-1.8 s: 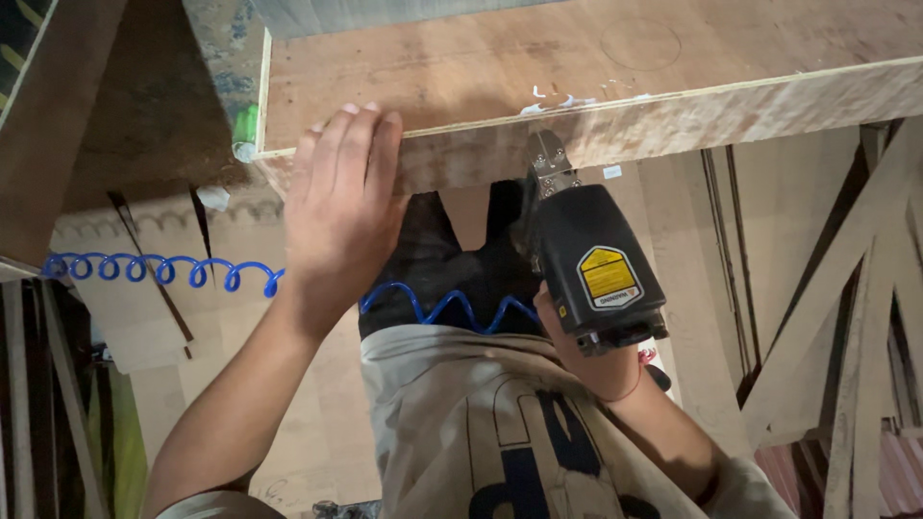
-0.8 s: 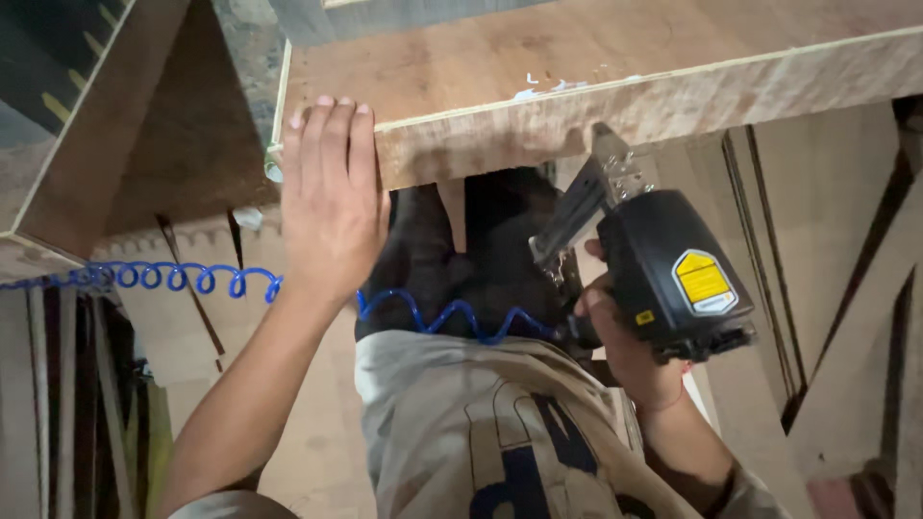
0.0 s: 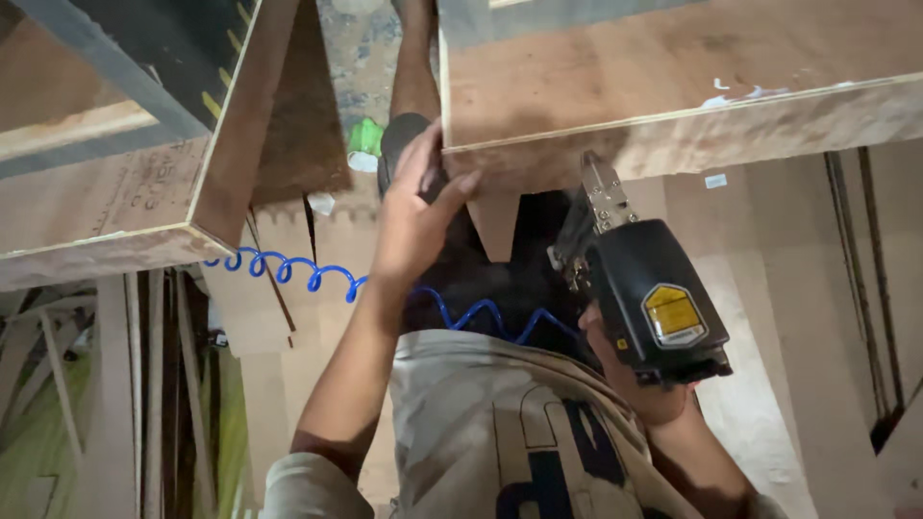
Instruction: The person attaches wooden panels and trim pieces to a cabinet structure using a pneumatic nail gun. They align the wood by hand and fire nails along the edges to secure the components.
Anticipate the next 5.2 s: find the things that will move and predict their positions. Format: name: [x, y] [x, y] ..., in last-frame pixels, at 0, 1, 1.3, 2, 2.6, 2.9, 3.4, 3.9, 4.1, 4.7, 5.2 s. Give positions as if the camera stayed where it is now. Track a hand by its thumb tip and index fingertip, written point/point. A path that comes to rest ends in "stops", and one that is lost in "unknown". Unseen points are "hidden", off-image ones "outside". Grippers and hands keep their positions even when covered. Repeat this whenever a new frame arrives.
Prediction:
black pneumatic nail gun: [645, 288] [541, 282] [531, 278] [594, 284] [595, 278] [584, 277] [666, 277] [681, 273] [679, 272] [725, 296] [715, 292]
left hand: [466, 183]/[439, 125] [467, 188]/[447, 128] [466, 189]/[447, 128] [473, 187]/[453, 130] [469, 186]/[448, 128] [469, 185]/[447, 129] [472, 188]/[450, 127] [469, 186]/[454, 125] [468, 187]/[452, 126] [528, 207]/[541, 194] [547, 180]/[549, 197]
right hand: [590, 320]/[592, 307] [508, 309]/[507, 271] [500, 304]/[494, 279] [540, 317]/[535, 307] [543, 304]/[537, 301] [544, 299]/[542, 280] [603, 310]/[602, 278] [618, 307]/[616, 271] [616, 304]/[615, 281] [643, 321]/[659, 279] [640, 323]/[644, 290]

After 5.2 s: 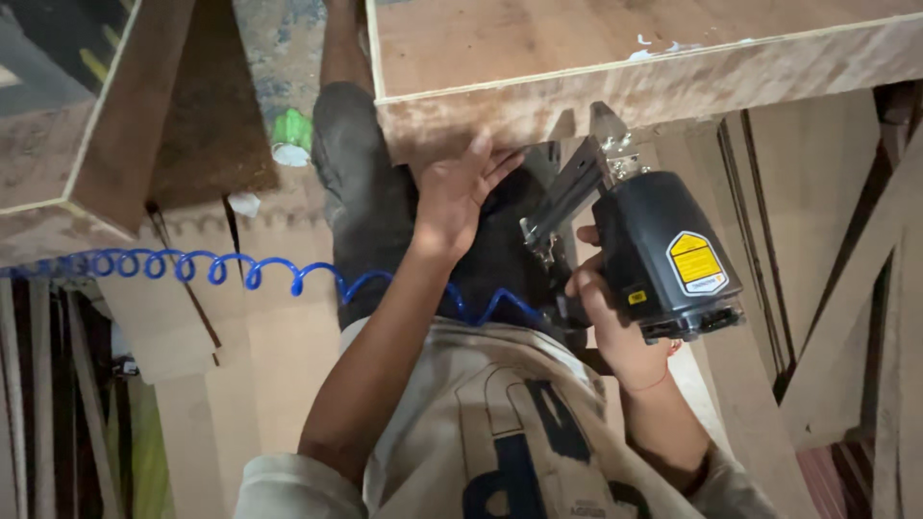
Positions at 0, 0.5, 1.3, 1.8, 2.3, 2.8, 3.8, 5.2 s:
black pneumatic nail gun: [655, 242] [568, 229] [575, 237] [569, 254] [546, 244] [506, 223] [510, 220] [550, 249]
left hand: [487, 145]/[490, 164] [347, 208]/[371, 179] [464, 98]/[500, 84] [432, 170]/[447, 161] [443, 233]/[451, 204] [475, 220]/[468, 191] [486, 215]/[475, 200] [477, 156]/[501, 139]
right hand: [588, 281]/[589, 247] [531, 279]/[528, 275] [529, 279]/[529, 237] [519, 274]/[526, 241] [504, 257]/[502, 265] [468, 271]/[470, 260] [469, 260]/[467, 255] [490, 285]/[500, 249]

